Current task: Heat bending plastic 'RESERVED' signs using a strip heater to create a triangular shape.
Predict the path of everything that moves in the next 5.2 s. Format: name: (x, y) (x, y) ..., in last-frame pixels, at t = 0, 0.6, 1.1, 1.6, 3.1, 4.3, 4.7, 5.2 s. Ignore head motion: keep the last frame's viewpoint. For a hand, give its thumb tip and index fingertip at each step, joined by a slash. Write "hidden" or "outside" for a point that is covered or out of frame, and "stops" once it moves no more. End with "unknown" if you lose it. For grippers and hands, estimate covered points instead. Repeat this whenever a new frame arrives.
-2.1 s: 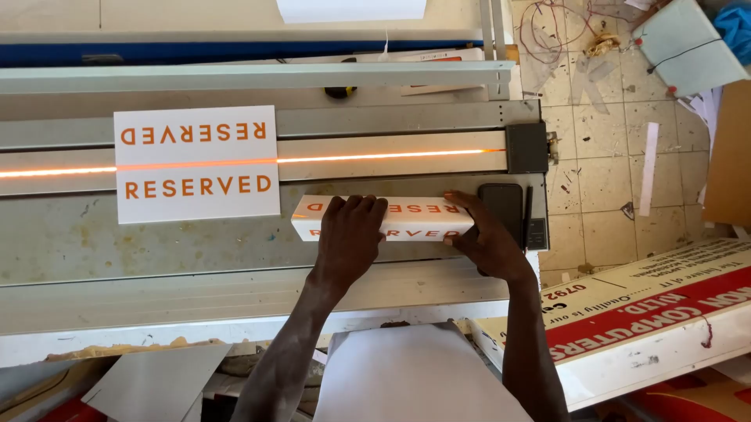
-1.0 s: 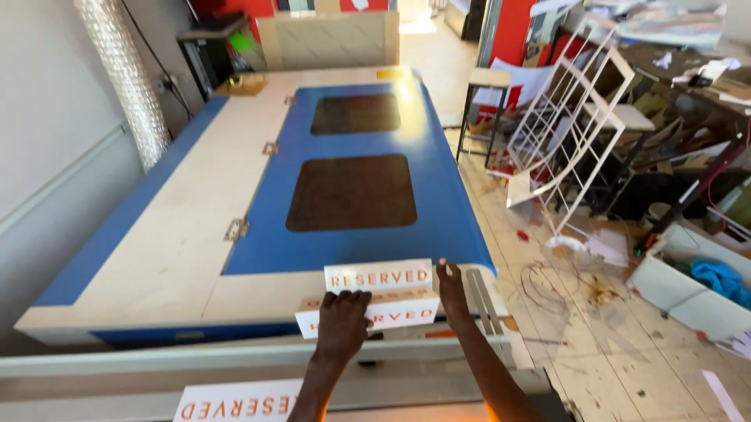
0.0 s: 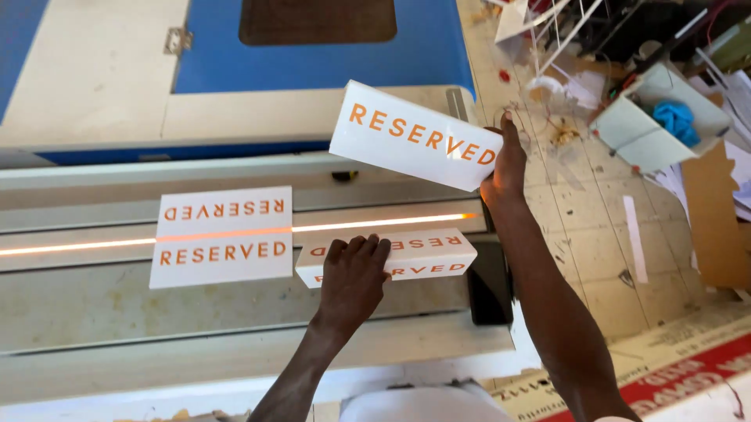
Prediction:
folded white RESERVED sign stack: (387, 258) (377, 298) (319, 285) hidden hidden hidden hidden hidden
folded white RESERVED sign: (417, 137) (425, 266) (405, 285) (378, 276) (380, 275) (383, 275) (380, 274) (364, 271)
left hand: (380, 276)/(383, 250) (378, 317)/(374, 270) (326, 300)/(304, 269) (342, 293)/(305, 260) (331, 252)/(326, 253) (311, 253)/(303, 293) (306, 256)/(299, 300) (326, 284)/(311, 277)
right hand: (505, 114)/(484, 132) (527, 224)/(495, 237) (497, 234)/(472, 244) (457, 275)/(477, 247) (435, 317)/(439, 251) (447, 316)/(466, 257) (445, 320)/(465, 260) (478, 276)/(478, 239)

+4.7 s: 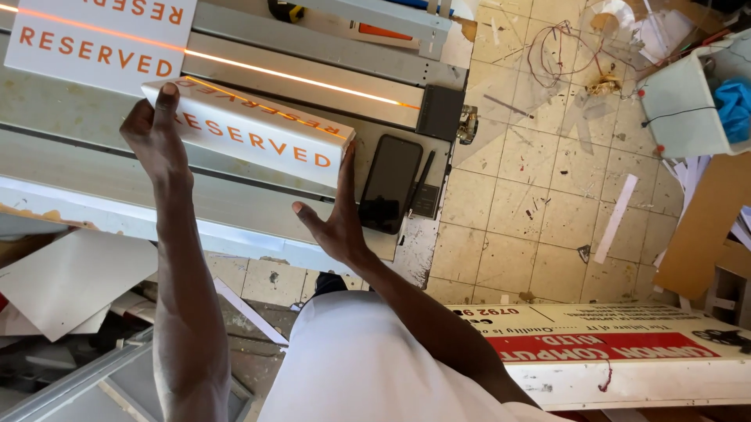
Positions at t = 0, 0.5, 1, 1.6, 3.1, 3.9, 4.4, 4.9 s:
folded white RESERVED sign: (253, 135) (249, 130) (250, 136) (229, 124) (202, 88) (205, 95) (204, 95) (222, 105)
left hand: (172, 85)/(152, 133) (159, 114)/(162, 108) (190, 121)/(158, 116) (186, 135)/(181, 120) (175, 145)/(184, 71) (180, 142)/(139, 44) (132, 119)/(141, 77) (153, 125)/(155, 70)
right hand: (297, 203)/(352, 149) (363, 172)/(374, 129) (324, 194)/(335, 115) (232, 163)/(221, 108) (182, 129)/(192, 76) (188, 129)/(196, 71) (183, 129)/(195, 67) (271, 125)/(328, 82)

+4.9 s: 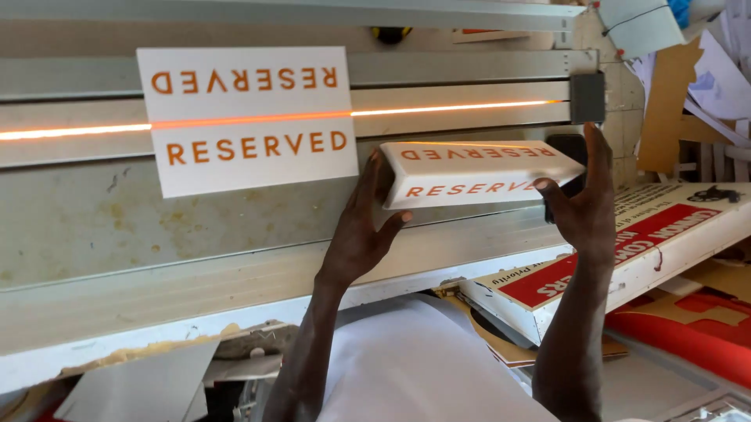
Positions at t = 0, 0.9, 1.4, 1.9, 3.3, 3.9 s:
folded white RESERVED sign: (479, 173) (464, 174) (468, 175) (462, 172) outside outside
left hand: (408, 214)/(373, 156) (434, 193)/(425, 170) (429, 198)/(387, 154) (418, 191)/(399, 157) outside outside
right hand: (540, 178)/(591, 123) (523, 206)/(557, 156) (535, 208)/(561, 154) (516, 199)/(539, 156) outside/(0, 219) outside

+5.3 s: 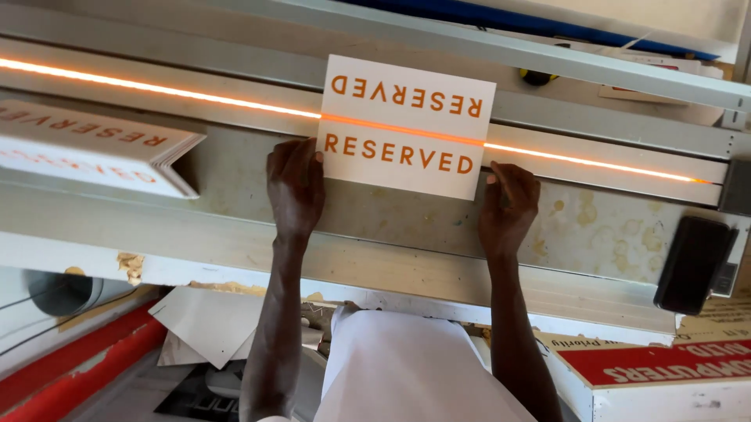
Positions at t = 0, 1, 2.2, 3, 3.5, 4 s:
left hand: (317, 151)/(319, 142) (393, 178)/(384, 151) (404, 193)/(389, 157) stops
right hand: (494, 176)/(492, 163) (474, 159)/(486, 143) (416, 126)/(419, 71) (363, 128)/(359, 55) stops

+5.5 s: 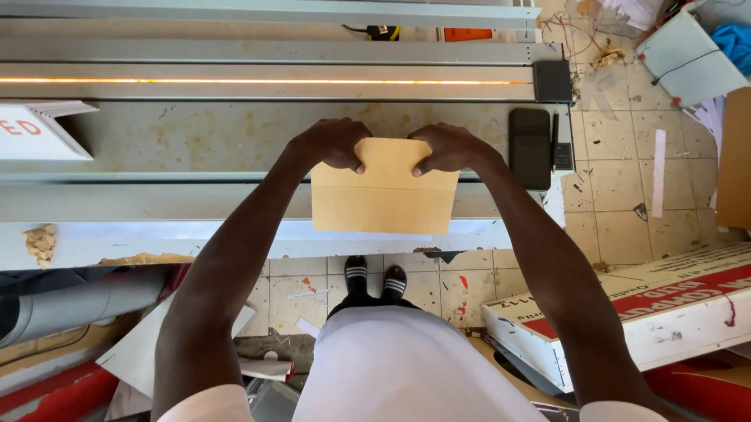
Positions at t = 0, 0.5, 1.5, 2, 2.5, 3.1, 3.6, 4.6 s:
white RESERVED sheet with brown backing: (385, 186) (383, 190) (386, 201) (384, 201) (384, 200) (385, 199) (382, 198) (386, 206)
left hand: (367, 175)/(374, 137) (360, 174)/(369, 151) (347, 183)/(358, 185) (356, 188)/(368, 179) (396, 222)/(389, 191) (393, 222)/(388, 203) (399, 219)/(396, 194) (427, 211)/(404, 188)
right hand: (410, 177)/(404, 146) (412, 173)/(401, 142) (419, 180)/(407, 176) (419, 187)/(404, 182) (415, 189)/(401, 185) (399, 215)/(400, 196) (398, 216)/(398, 198) (555, 158)/(566, 154)

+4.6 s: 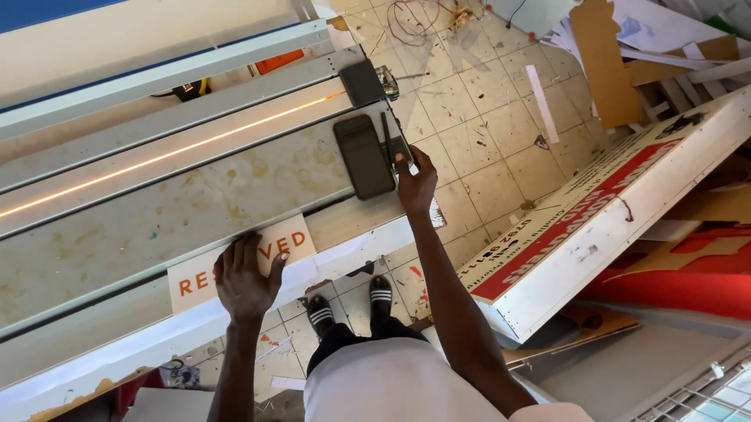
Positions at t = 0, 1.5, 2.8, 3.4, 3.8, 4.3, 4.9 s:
white RESERVED sheet with brown backing: (242, 265) (241, 265) (225, 261) (228, 260) (235, 256) stops
left hand: (287, 253)/(258, 238) (283, 250)/(262, 242) (198, 294)/(177, 272) (208, 294)/(199, 255) (231, 286)/(217, 252) (230, 285)/(216, 249) (232, 285)/(219, 246)
right hand: (398, 155)/(408, 146) (411, 143)/(408, 136) (258, 272)/(243, 239) (259, 273)/(246, 240) stops

